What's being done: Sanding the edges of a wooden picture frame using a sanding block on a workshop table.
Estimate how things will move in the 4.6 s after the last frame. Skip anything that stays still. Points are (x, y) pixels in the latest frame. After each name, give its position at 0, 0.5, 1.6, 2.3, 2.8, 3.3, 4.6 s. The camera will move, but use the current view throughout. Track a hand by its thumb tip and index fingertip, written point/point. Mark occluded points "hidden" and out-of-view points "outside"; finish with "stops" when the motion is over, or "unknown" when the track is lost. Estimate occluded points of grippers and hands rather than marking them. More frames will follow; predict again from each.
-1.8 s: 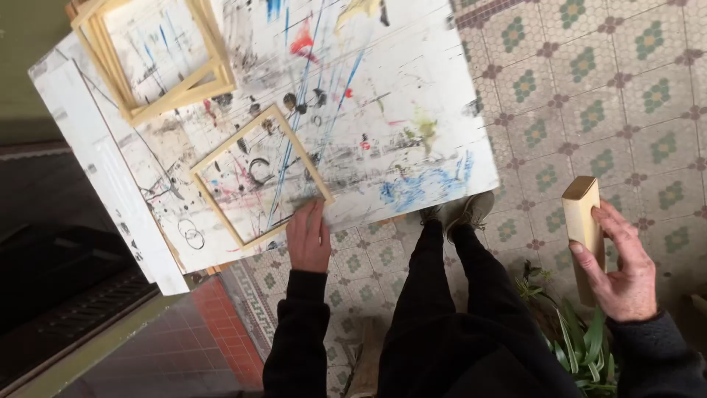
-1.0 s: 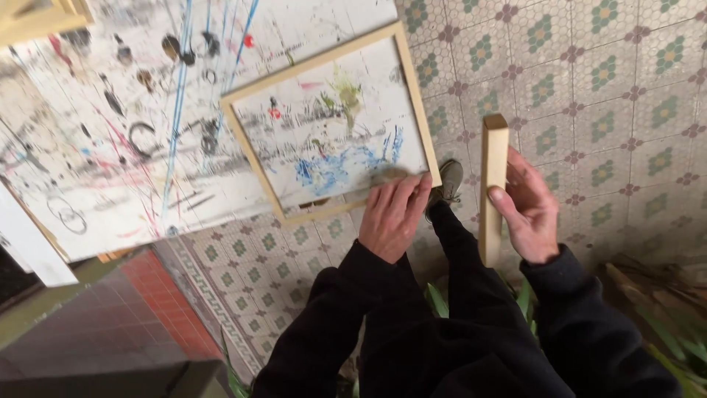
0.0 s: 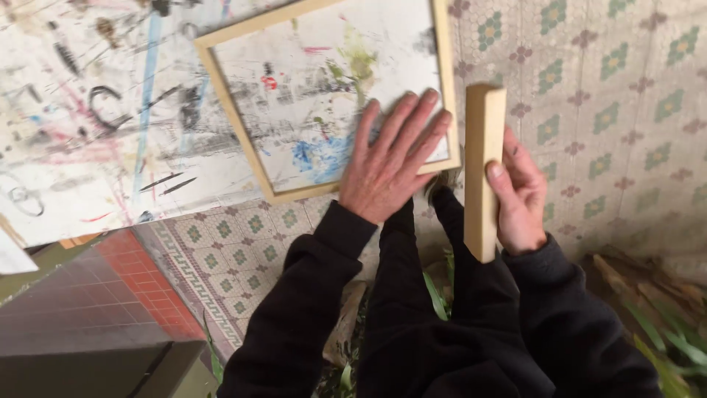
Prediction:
rectangular wooden picture frame: (337, 99) (344, 92) (330, 101) (340, 100) (350, 98) (349, 108) (336, 104)
long sanding block: (484, 171) (471, 167) (463, 171) (467, 57) (471, 32) (467, 40) (451, 13)
left hand: (438, 171)/(441, 110) (446, 168)/(443, 108) (445, 187)/(433, 102) (445, 198)/(444, 110) (448, 200)/(450, 112) (446, 200)/(438, 113) (438, 190)/(438, 110)
right hand: (490, 166)/(499, 125) (473, 157)/(483, 115) (465, 168)/(479, 117) (471, 32)/outside outside (475, 2)/outside outside

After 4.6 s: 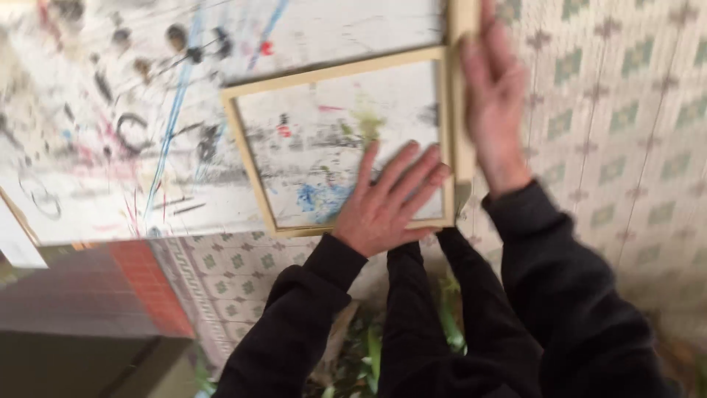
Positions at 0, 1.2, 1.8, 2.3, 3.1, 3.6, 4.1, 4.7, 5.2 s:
rectangular wooden picture frame: (347, 147) (355, 142) (353, 143) (345, 136) (344, 138) (343, 132) (343, 131) (342, 134) (350, 140)
long sanding block: (463, 77) (470, 188) (446, 54) (442, 73) (454, 141) (457, 216) (460, 137) (458, 174) (472, 156)
left hand: (437, 237)/(443, 164) (434, 230)/(430, 170) (432, 225)/(429, 163) (422, 222)/(424, 158) (439, 235)/(431, 158) (440, 240)/(434, 162) (437, 243)/(436, 164) (441, 242)/(441, 157) (441, 232)/(447, 153)
right hand: (467, 47)/outside (466, 193)/(481, 146) (438, 42)/outside (435, 54)/(449, 3) (447, 150)/(482, 96) (458, 213)/(485, 170) (460, 145)/(492, 95) (460, 172)/(488, 117) (472, 155)/(497, 106)

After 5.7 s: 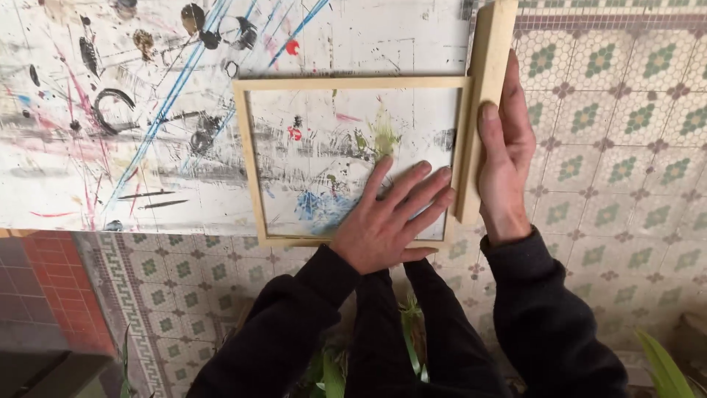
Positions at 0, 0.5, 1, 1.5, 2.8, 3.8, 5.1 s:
rectangular wooden picture frame: (351, 161) (349, 156) (348, 160) (352, 151) (342, 149) (333, 154) (354, 157)
long sanding block: (484, 111) (473, 153) (456, 233) (468, 151) (471, 129) (503, 60) (513, 279)
left hand: (435, 259)/(449, 186) (434, 257)/(446, 183) (438, 250)/(440, 178) (436, 250)/(440, 172) (430, 255)/(441, 174) (424, 254)/(430, 179) (415, 120)/(449, 54)
right hand: (484, 120)/(509, 74) (471, 152)/(499, 105) (453, 233)/(474, 192) (472, 158)/(498, 110) (471, 136)/(497, 91) (525, 29)/(527, 41) (512, 274)/(525, 244)

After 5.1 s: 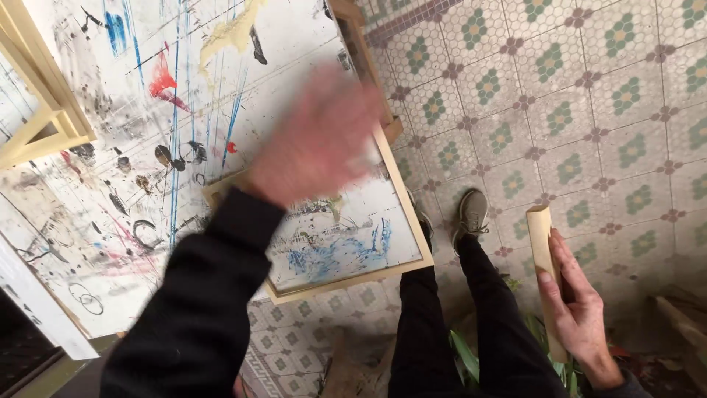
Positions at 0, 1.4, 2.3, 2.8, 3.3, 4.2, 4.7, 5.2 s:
rectangular wooden picture frame: (323, 212) (365, 264) (484, 388) (382, 361) (352, 262) (338, 176) (326, 180) (326, 178)
long sanding block: (547, 282) (551, 290) (577, 294) (575, 278) (567, 282) (489, 268) (477, 266) (478, 241)
left hand: (372, 160)/(379, 97) (277, 226)/(270, 207) (432, 287)/(431, 274) (242, 283)/(202, 284) (231, 230)/(213, 215) (260, 174)/(251, 170) (362, 235)/(327, 196) (423, 261)/(414, 225)
right hand: (544, 277)/(553, 241) (557, 282)/(572, 238) (593, 283)/(596, 238) (592, 272)/(594, 226) (579, 274)/(580, 227) (494, 264)/(473, 223) (489, 263)/(469, 222) (485, 237)/(474, 205)

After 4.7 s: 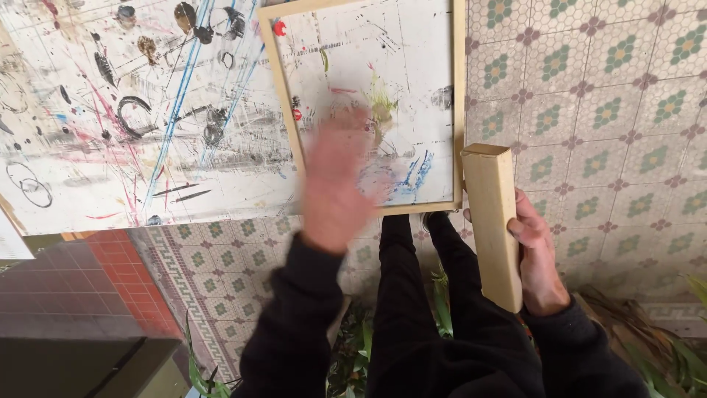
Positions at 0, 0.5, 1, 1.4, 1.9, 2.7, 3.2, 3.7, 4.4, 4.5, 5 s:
long sanding block: (493, 227) (499, 202) (465, 223) (465, 203) (468, 178) (463, 216) (474, 124) (469, 40) (469, 149) (461, 44) (448, 29)
left hand: (392, 175)/(371, 123) (438, 216)/(447, 175) (446, 211)/(444, 160) (454, 214)/(443, 159) (442, 214)/(444, 164) (449, 212)/(439, 159) (447, 233)/(446, 163) (435, 233)/(446, 152) (449, 227)/(449, 151) (444, 224)/(447, 151) (452, 231)/(443, 155)
right hand: (509, 223)/(489, 185) (512, 197)/(498, 168) (466, 221)/(477, 181) (470, 201)/(487, 160) (467, 193)/(488, 150) (462, 202)/(478, 160) (472, 123)/(494, 72) (475, 28)/outside (469, 132)/(483, 86) (461, 33)/outside (451, 26)/outside

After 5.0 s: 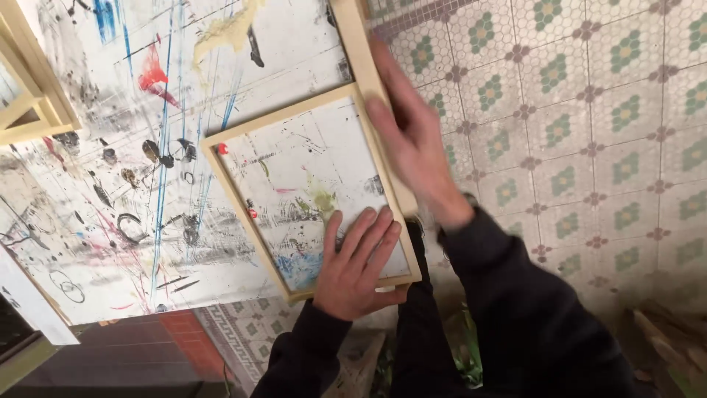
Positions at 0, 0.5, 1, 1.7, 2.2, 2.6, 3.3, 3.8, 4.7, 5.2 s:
rectangular wooden picture frame: (315, 193) (313, 189) (321, 188) (322, 181) (315, 176) (309, 175) (299, 185) (291, 182) (289, 190) (299, 188)
long sanding block: (373, 105) (384, 94) (398, 158) (400, 165) (393, 124) (407, 189) (397, 211) (409, 251) (396, 223) (407, 261)
left hand: (416, 289)/(393, 219) (408, 290)/(392, 220) (404, 286)/(386, 218) (399, 287)/(386, 215) (401, 290)/(386, 218) (407, 293)/(381, 216) (397, 275)/(379, 215) (399, 268)/(383, 212) (392, 266)/(375, 212) (407, 284)/(370, 217)
right hand: (373, 104)/(379, 50) (378, 83)/(389, 24) (392, 149)/(413, 93) (391, 171)/(418, 114) (387, 137)/(412, 79) (405, 197)/(423, 147) (396, 221)/(414, 172) (413, 263)/(424, 213) (399, 245)/(411, 198) (401, 265)/(418, 213)

